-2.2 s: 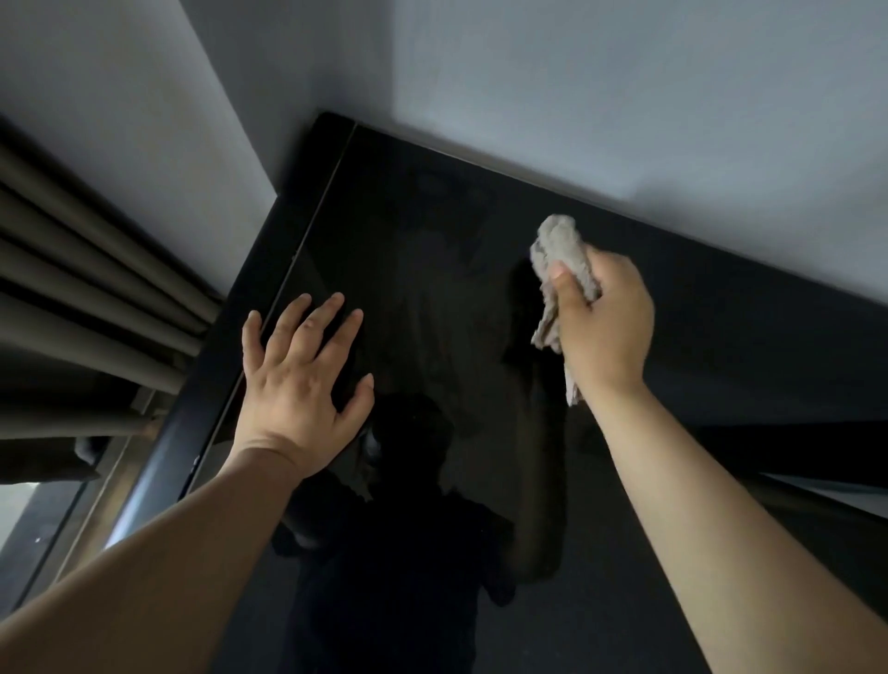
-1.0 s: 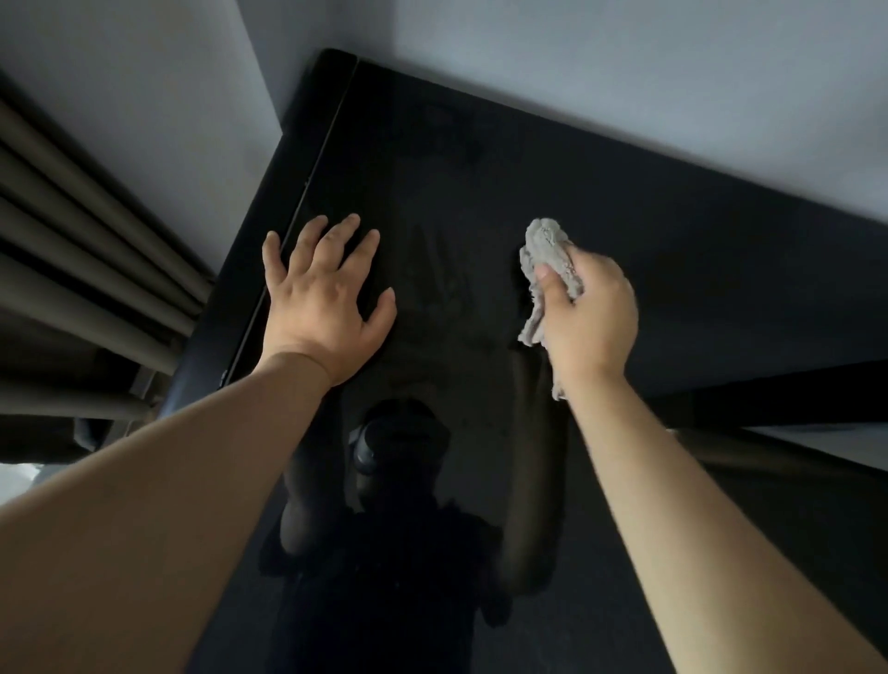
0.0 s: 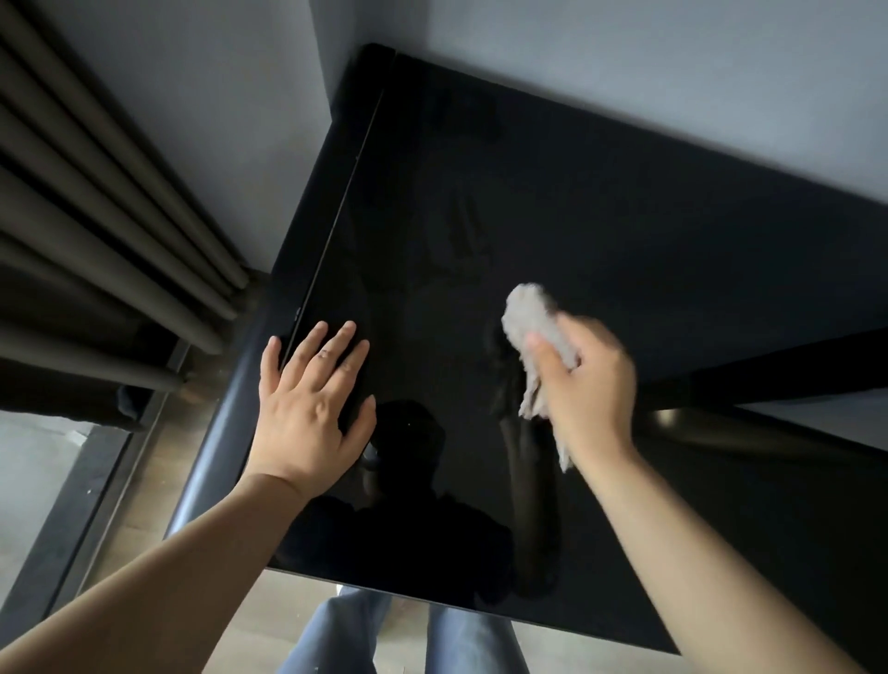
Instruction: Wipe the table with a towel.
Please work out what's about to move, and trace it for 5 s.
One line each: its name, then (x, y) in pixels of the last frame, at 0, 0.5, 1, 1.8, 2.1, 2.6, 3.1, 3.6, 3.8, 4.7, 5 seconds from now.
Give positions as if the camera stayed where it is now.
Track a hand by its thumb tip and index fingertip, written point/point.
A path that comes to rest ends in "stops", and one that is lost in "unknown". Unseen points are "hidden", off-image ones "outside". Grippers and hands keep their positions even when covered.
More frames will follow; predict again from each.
small gray towel: (537, 341) (470, 446) (473, 475) (521, 511) (474, 555) (508, 403) (535, 190) (518, 110) (481, 183) (521, 179) (456, 218)
left hand: (370, 396)/(361, 346) (368, 396)/(358, 345) (368, 399)/(356, 346) (326, 499)/(311, 427) (328, 500)/(311, 428) (340, 358)/(310, 303) (313, 256)/(274, 236) (315, 258)/(277, 243) (315, 256)/(276, 241) stops
right hand: (537, 335)/(540, 324) (472, 445)/(475, 421) (470, 496)/(480, 458) (519, 524)/(532, 488) (467, 589)/(483, 546) (509, 395)/(519, 371) (535, 182)/(535, 175) (519, 100)/(519, 103) (478, 175)/(470, 165) (507, 166)/(531, 167) (449, 235)/(461, 213)

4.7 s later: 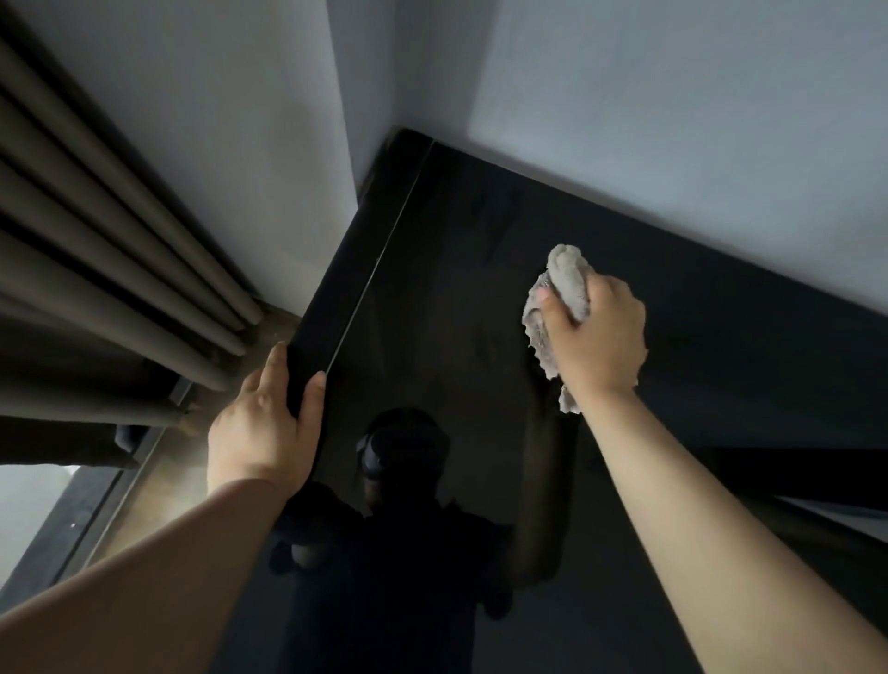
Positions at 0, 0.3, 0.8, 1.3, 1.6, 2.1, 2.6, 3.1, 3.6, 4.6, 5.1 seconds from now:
small gray towel: (559, 299) (481, 342) (496, 354) (524, 348) (428, 513) (370, 614) (380, 621) outside outside (547, 389) (525, 196)
left hand: (318, 374)/(278, 342) (319, 372)/(279, 338) (319, 370)/(282, 339) (318, 370)/(289, 362) (317, 371)/(289, 364) (253, 509)/(223, 472) (252, 503)/(221, 483) (250, 499)/(221, 496) (255, 498)/(223, 480) (322, 363)/(292, 361) (320, 372)/(279, 346)
right hand: (544, 287)/(571, 283) (472, 361)/(488, 335) (490, 377)/(507, 346) (514, 364)/(529, 340) (424, 515)/(435, 515) (360, 626)/(378, 596) (368, 653)/(390, 612) outside outside (548, 366)/(550, 354) (524, 175)/(529, 176)

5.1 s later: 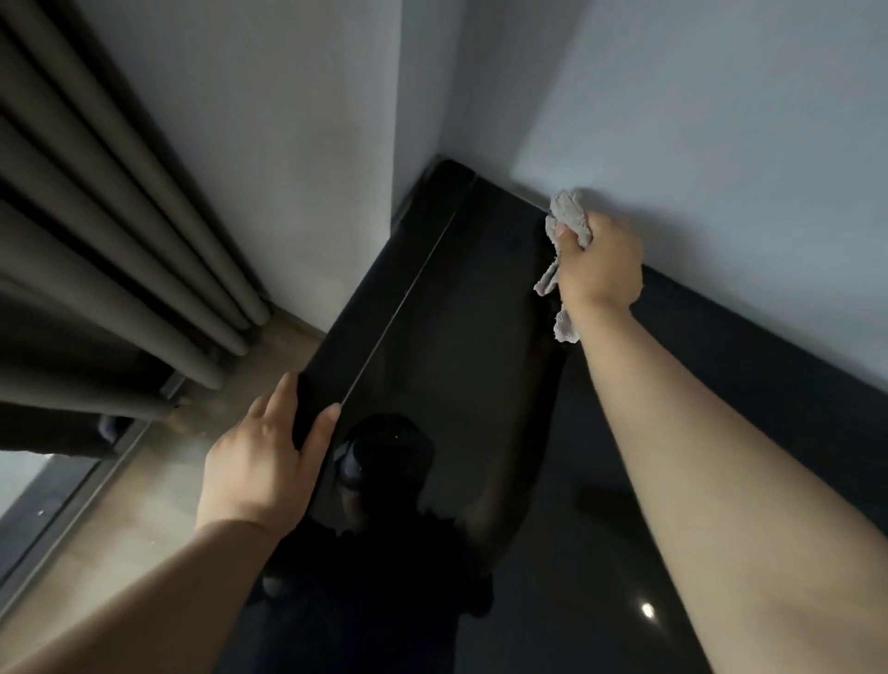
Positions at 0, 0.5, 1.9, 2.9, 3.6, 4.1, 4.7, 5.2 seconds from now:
small gray towel: (566, 246) (567, 234) (445, 384) (439, 493) (389, 538) (411, 624) outside outside
left hand: (333, 408)/(292, 372) (333, 407)/(293, 372) (330, 401)/(296, 369) (218, 542)/(187, 592) (215, 534)/(198, 566) (213, 537)/(198, 559) (214, 553)/(193, 570) (203, 574)/(186, 582)
right hand: (568, 225)/(572, 226) (563, 208)/(566, 224) (438, 394)/(445, 361) (423, 506)/(438, 481) (377, 561)/(398, 548) (376, 636)/(419, 616) outside outside

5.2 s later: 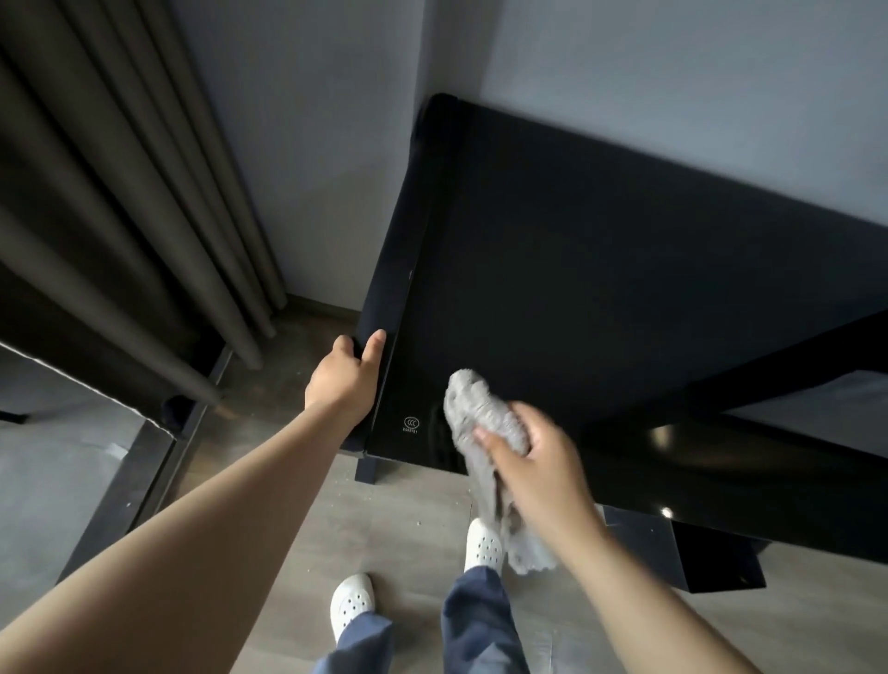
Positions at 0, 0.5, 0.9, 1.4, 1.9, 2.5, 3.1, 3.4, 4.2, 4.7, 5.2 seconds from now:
small gray towel: (488, 442) (544, 251) (498, 227) (486, 142) (478, 186) (482, 200) (474, 198) (462, 214) (460, 261) (443, 316) (432, 330)
left hand: (376, 331)/(356, 362) (416, 246)/(386, 265) (419, 243)/(390, 258) (422, 242)/(383, 249) (423, 242)/(385, 256) (422, 238)/(389, 256) (409, 237)/(384, 251) (399, 241)/(386, 252) (364, 286)/(377, 306) (362, 288)/(375, 321) (358, 292)/(366, 325)
right hand: (477, 429)/(478, 424) (542, 215)/(542, 222) (465, 233)/(485, 194) (468, 86)/(488, 103) (466, 151)/(460, 148) (461, 176)/(457, 166) (462, 166)/(462, 151) (446, 197)/(441, 182) (440, 233)/(436, 220) (414, 295)/(406, 276) (411, 303)/(412, 292)

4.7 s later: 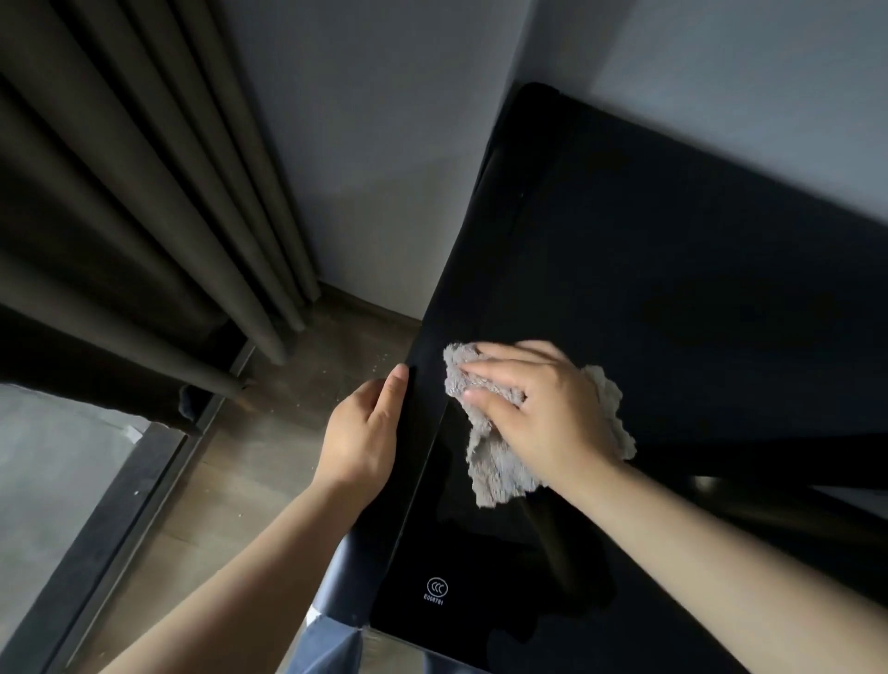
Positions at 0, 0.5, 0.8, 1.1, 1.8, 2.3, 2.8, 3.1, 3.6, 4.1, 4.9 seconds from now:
small gray towel: (504, 424) (485, 439) (527, 399) (472, 499) (454, 641) outside outside (473, 594) (603, 226) (546, 133) (520, 228)
left hand: (397, 360)/(409, 399) (391, 365)/(396, 413) (389, 397)/(390, 439) (379, 415)/(389, 448) (373, 441)/(371, 494) (372, 439)/(366, 491) (372, 447)/(367, 478) (284, 495)/(279, 514) (364, 307)/(354, 293) (394, 228)/(391, 213) (344, 271)/(343, 286)
right hand: (467, 386)/(459, 357) (461, 396)/(465, 378) (515, 346)/(515, 333) (439, 457)/(443, 432) (414, 583)/(417, 547) (401, 647)/(390, 609) outside/(357, 656) (480, 529)/(493, 496) (616, 143)/(610, 146) (533, 96)/(540, 82) (476, 213)/(473, 198)

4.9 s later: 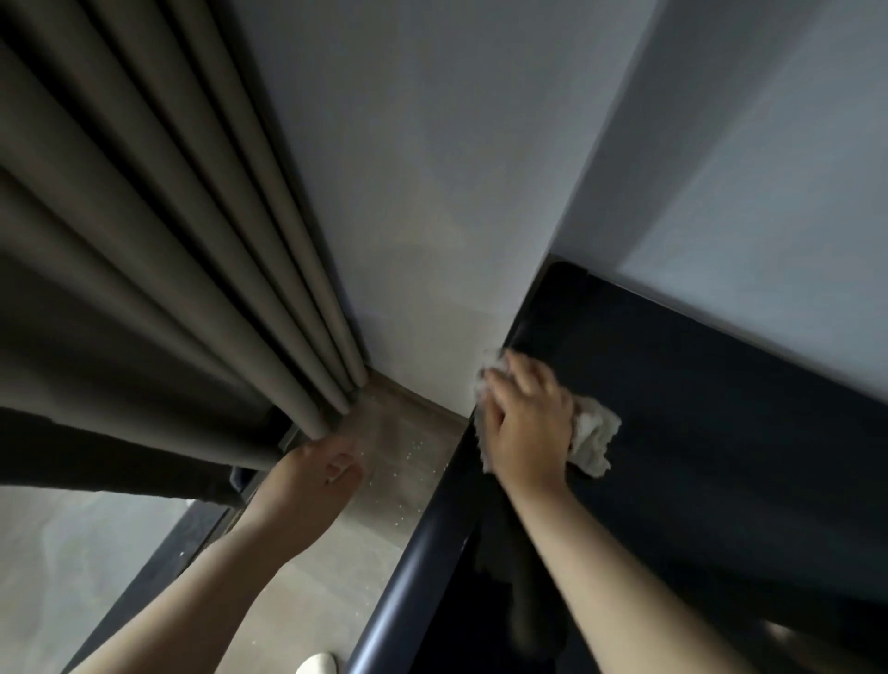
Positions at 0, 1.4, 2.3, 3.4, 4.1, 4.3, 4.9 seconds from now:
small gray towel: (531, 414) (467, 505) outside outside outside outside outside
left hand: (361, 466)/(361, 469) (282, 555)/(286, 548) outside outside outside outside outside
right hand: (491, 396)/(491, 380) (436, 503)/(427, 481) (408, 668)/(398, 631) outside outside outside outside

